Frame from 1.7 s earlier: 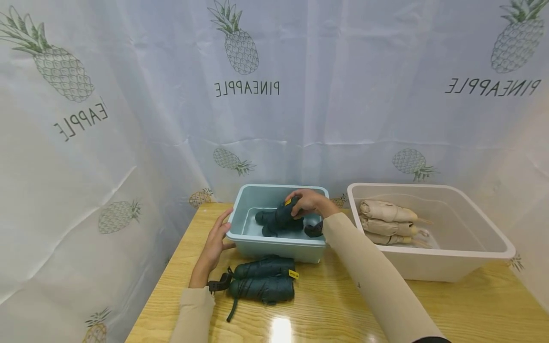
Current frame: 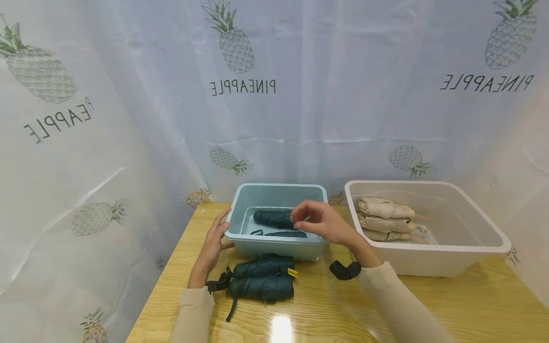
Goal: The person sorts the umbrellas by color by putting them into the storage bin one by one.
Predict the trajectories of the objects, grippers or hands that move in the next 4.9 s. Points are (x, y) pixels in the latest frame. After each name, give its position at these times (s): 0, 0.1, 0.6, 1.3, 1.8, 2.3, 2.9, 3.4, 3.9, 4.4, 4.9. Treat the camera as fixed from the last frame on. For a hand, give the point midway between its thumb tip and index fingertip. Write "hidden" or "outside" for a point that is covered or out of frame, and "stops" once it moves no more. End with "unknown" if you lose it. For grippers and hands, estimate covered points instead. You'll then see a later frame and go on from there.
dark green folded umbrella: (262, 289) (262, 289) (262, 289) (263, 290) (263, 292) (266, 294) (268, 287) (274, 284) (276, 279) (280, 273) (284, 266)
right hand: (294, 225) (296, 238) (287, 288) (281, 294) (278, 298) (280, 298) (281, 287) (286, 282) (291, 278) (299, 272) (305, 264)

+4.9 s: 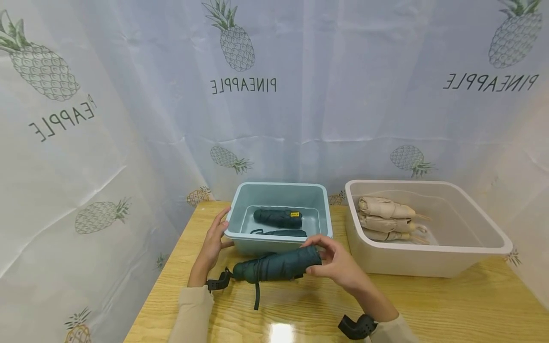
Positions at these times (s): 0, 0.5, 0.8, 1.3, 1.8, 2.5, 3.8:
dark green folded umbrella: (283, 265) (285, 246) (281, 225) (276, 207) (273, 201) (276, 206) (282, 219)
right hand: (304, 263) (307, 243) (305, 225) (296, 204) (292, 197) (291, 199) (290, 214)

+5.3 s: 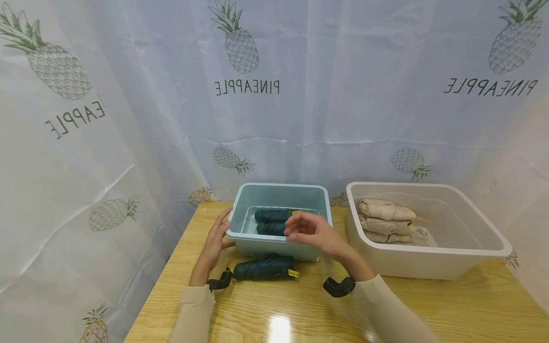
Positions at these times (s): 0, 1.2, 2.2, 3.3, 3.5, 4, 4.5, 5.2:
dark green folded umbrella: (265, 268) (266, 267) (267, 271) (269, 279) (269, 278) (273, 268) (276, 247) (278, 204)
right hand: (288, 235) (282, 276) (280, 279) (280, 281) (281, 279) (287, 267) (295, 241) (297, 201)

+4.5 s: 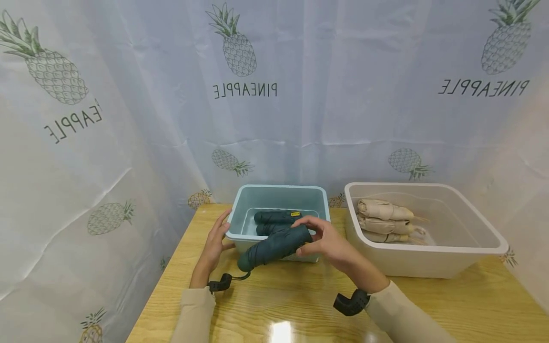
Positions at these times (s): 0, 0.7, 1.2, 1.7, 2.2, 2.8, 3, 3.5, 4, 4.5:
dark green folded umbrella: (275, 247) (276, 205) (276, 194) (276, 195) (274, 201) (279, 212) (280, 213) (279, 217) stops
right hand: (293, 241) (295, 201) (292, 191) (290, 190) (286, 196) (287, 207) (288, 208) (291, 206) (292, 202) (317, 225)

